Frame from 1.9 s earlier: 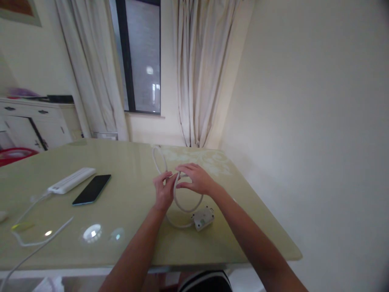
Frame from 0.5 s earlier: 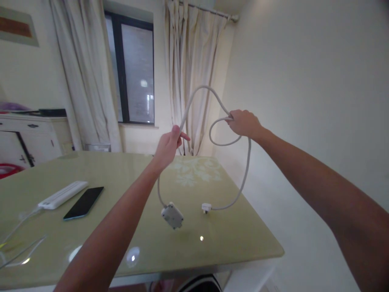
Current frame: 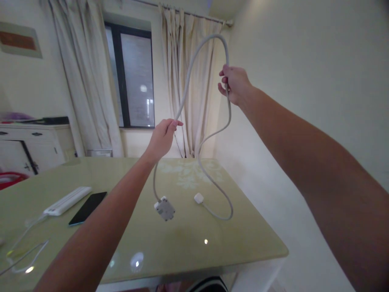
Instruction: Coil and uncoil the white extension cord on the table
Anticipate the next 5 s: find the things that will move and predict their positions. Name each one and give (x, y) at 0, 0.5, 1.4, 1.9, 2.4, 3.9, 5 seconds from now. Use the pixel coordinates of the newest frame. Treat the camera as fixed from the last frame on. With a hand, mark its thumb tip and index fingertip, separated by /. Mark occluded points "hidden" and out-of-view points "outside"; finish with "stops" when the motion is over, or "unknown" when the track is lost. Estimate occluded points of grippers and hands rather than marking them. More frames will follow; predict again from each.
white extension cord: (194, 138) (196, 157) (205, 151) (183, 160) (196, 149) (182, 199) (178, 189)
left hand: (177, 120)/(182, 125) (198, 147)/(210, 158) (209, 161)/(226, 179) (184, 170)/(175, 183) (157, 176)/(148, 184) (174, 190)/(175, 194) (151, 191)/(147, 189)
right hand: (225, 64)/(223, 73) (206, 43)/(213, 43) (195, 2)/outside unknown

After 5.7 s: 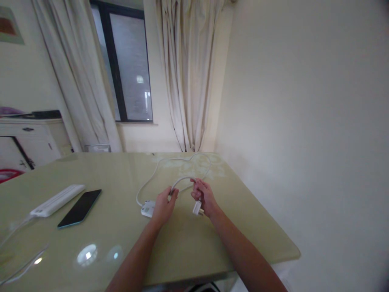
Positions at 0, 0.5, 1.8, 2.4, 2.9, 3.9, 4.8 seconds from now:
white extension cord: (173, 183) (179, 184) (164, 188) (163, 188) (162, 189) (169, 184) (161, 185)
left hand: (178, 190)/(178, 195) (188, 198)/(190, 198) (170, 185)/(169, 184) (166, 186)/(172, 188) (180, 192)/(182, 196) (174, 172)/(172, 175) (149, 152)/(148, 159)
right hand: (198, 180)/(193, 180) (225, 159)/(218, 159) (177, 200)/(175, 189) (175, 200)/(175, 198) (173, 198)/(175, 203) (197, 181)/(181, 184) (172, 203)/(176, 202)

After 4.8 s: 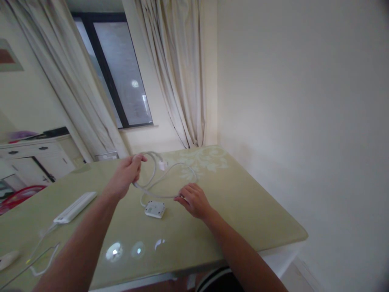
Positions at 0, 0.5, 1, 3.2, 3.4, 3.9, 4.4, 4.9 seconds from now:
white extension cord: (160, 183) (142, 191) (149, 187) (155, 195) (158, 184) (149, 204) (136, 183) (142, 194)
left hand: (144, 154)/(145, 161) (83, 145)/(91, 151) (125, 157)/(125, 163) (150, 168)/(145, 177) (154, 170)/(152, 179) (170, 169)/(178, 183) (147, 156)/(144, 158) (140, 158)/(137, 160)
right hand: (174, 199)/(179, 198) (172, 205)/(174, 203) (186, 177)/(189, 183) (165, 175)/(163, 168) (175, 156)/(182, 156) (168, 160)/(164, 172) (160, 174)/(154, 164) (170, 164)/(169, 166)

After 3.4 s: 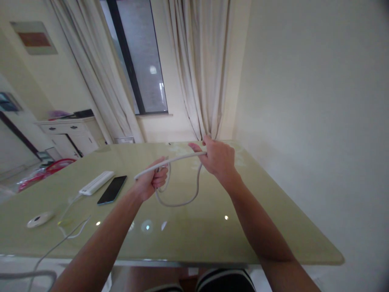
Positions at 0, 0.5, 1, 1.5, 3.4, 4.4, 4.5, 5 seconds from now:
white extension cord: (170, 174) (161, 194) (148, 170) (154, 182) (178, 152) (199, 170) (189, 168) (187, 173)
left hand: (167, 159)/(164, 168) (184, 160)/(191, 176) (161, 143)/(158, 146) (154, 145)/(151, 147) (170, 148)/(168, 148) (143, 153)/(146, 154) (147, 157)/(149, 155) (147, 168)/(150, 166)
right hand: (191, 147)/(198, 148) (185, 150)/(178, 163) (174, 164)/(168, 153) (186, 155)/(183, 157) (205, 134)/(202, 133) (261, 135)/(248, 138) (251, 127)/(242, 135) (254, 129)/(244, 130)

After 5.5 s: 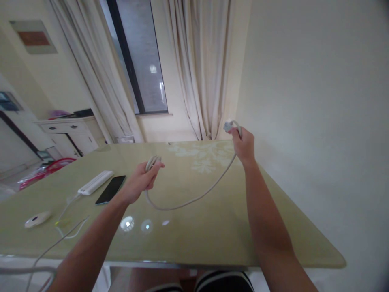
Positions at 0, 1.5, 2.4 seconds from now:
white extension cord: (190, 177) (180, 193) (157, 157)
left hand: (162, 162)/(162, 167) (164, 143)/(165, 142) (149, 137)/(155, 139)
right hand: (231, 128)/(229, 132) (184, 186)/(203, 181) (189, 171)/(180, 163)

